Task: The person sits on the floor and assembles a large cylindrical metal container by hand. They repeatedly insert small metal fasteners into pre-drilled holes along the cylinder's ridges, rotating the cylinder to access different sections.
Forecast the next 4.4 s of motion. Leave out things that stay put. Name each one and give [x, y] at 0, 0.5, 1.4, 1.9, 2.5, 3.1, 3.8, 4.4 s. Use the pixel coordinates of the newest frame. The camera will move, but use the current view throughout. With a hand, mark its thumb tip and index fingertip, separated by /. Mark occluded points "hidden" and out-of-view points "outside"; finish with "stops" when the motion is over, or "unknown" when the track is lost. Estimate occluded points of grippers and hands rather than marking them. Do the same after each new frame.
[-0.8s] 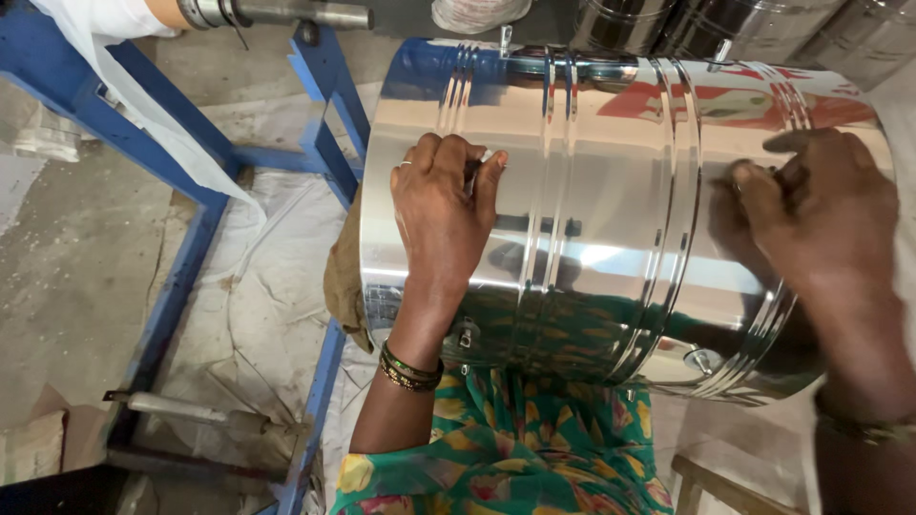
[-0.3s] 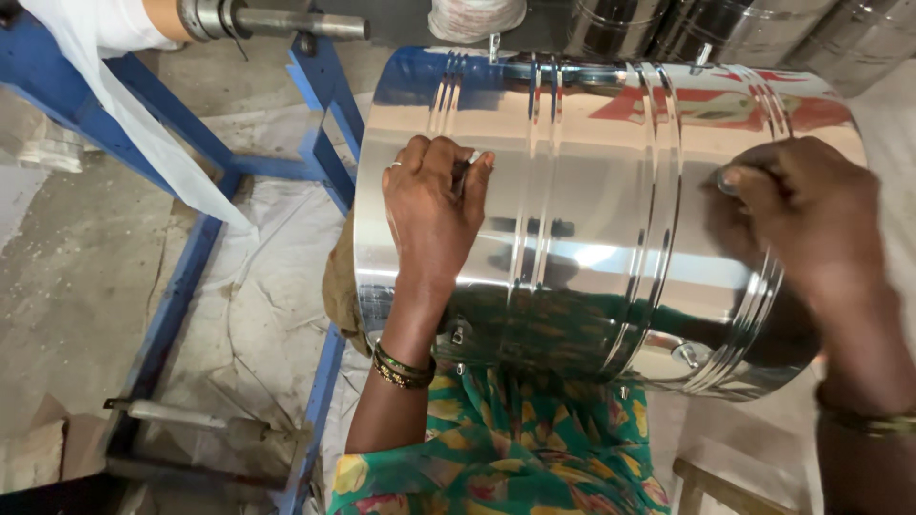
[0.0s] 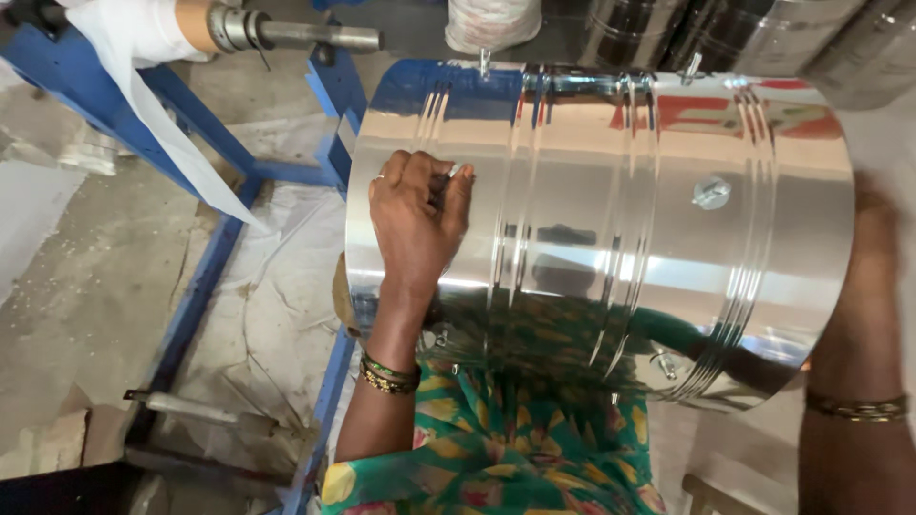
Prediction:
shiny ridged steel cylinder: [595, 229] [592, 235] [609, 219] [604, 222] [624, 241] [597, 229] [595, 230] [590, 219]
metal wing nut fastener: [711, 192] [711, 192] [719, 195] [717, 193] [673, 361] stops
metal wing nut fastener: [454, 170] [459, 176] [468, 185] [468, 185] [468, 185] [468, 185] [468, 185] hidden
metal wing nut fastener: [693, 66] [693, 66] [693, 66] [693, 66] [693, 66] [693, 66] [719, 199] [721, 208]
metal wing nut fastener: [484, 61] [484, 61] [484, 61] [484, 61] [484, 61] [484, 61] [484, 61] [475, 195]
left hand: [469, 172]/[450, 179] [571, 179]/[549, 158] [752, 196]/[742, 174] [743, 196]/[740, 170] [417, 129]/[379, 120] [370, 298]/[366, 284] [379, 295]/[354, 282] [483, 200]/[472, 182]
right hand: [830, 186]/[801, 189] [746, 193]/[729, 196] [728, 213]/[712, 214] [726, 213]/[712, 213] [838, 186]/[811, 192] [807, 373]/[782, 370] [728, 217]/[724, 190] [713, 211]/[716, 194]

